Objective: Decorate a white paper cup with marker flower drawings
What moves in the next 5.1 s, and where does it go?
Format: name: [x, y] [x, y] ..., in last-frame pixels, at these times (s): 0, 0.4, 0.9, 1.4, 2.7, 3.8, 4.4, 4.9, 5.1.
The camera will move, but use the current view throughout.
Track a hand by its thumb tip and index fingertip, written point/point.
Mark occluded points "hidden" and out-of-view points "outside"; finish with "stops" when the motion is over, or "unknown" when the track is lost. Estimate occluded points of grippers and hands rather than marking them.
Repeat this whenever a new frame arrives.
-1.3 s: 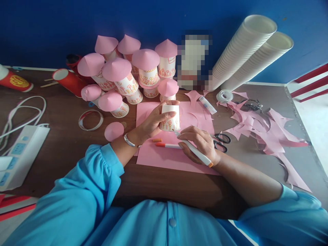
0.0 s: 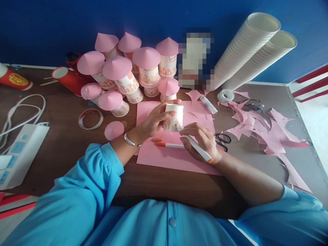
right hand: [182, 136]/[179, 135] [183, 139]/[179, 138] [183, 137]/[179, 136] [185, 135]/[182, 135] [179, 143]/[175, 141] [183, 137]/[180, 136] stops

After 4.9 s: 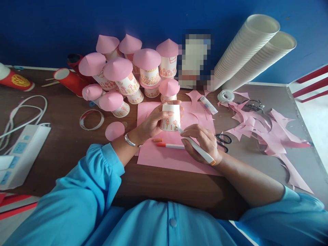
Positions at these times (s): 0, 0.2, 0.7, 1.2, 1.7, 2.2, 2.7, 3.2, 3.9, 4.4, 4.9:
left hand: [172, 112]/[182, 101] [173, 113]/[182, 101] [175, 115]/[183, 103] [170, 108]/[179, 98] [178, 112]/[184, 102] [176, 113]/[183, 102] [175, 112]/[183, 101] [176, 112]/[182, 99] [177, 114]/[184, 104] [176, 113]/[183, 100] [178, 116]/[182, 107]
right hand: [184, 138]/[179, 136] [184, 138]/[180, 137] [182, 138]/[179, 138] [183, 143]/[180, 142] [180, 145]/[177, 143] [182, 138]/[180, 138] [185, 136]/[181, 136] [183, 140]/[180, 139] [182, 139]/[178, 137] [182, 143]/[178, 142] [183, 140]/[179, 139]

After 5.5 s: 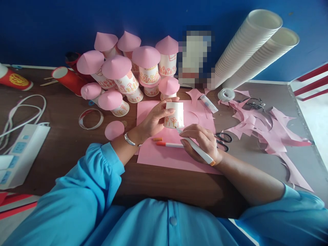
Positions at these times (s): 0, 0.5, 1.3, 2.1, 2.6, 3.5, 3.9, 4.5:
left hand: [175, 108]/[181, 100] [176, 110]/[180, 103] [178, 113]/[180, 101] [178, 113]/[180, 102] [176, 109]/[181, 100] [169, 109]/[181, 101] [171, 110]/[182, 102] [168, 108]/[181, 98]

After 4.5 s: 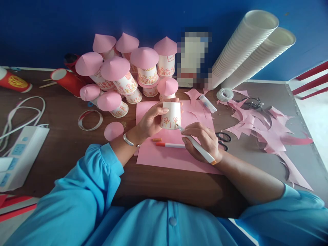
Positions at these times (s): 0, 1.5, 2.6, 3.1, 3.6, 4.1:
white marker with orange end: [197, 146] [196, 148] [194, 149] [191, 150] [193, 149] [196, 148]
left hand: [167, 109]/[180, 98] [164, 105]/[176, 102] [169, 106]/[179, 102] [173, 109]/[182, 103] [174, 108]/[181, 105] [178, 109]/[181, 105]
right hand: [184, 136]/[181, 135] [182, 141]/[178, 138] [179, 142]/[176, 139] [177, 145]/[175, 141] [178, 142]/[176, 140] [181, 139]/[179, 139]

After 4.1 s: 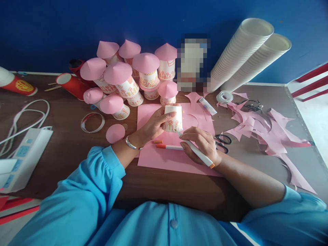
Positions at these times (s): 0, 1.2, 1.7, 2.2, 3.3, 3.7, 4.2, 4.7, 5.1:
left hand: [178, 112]/[182, 108] [176, 112]/[181, 109] [174, 112]/[179, 108] [168, 108]/[178, 104] [175, 110]/[178, 108] [176, 111]/[178, 107] stops

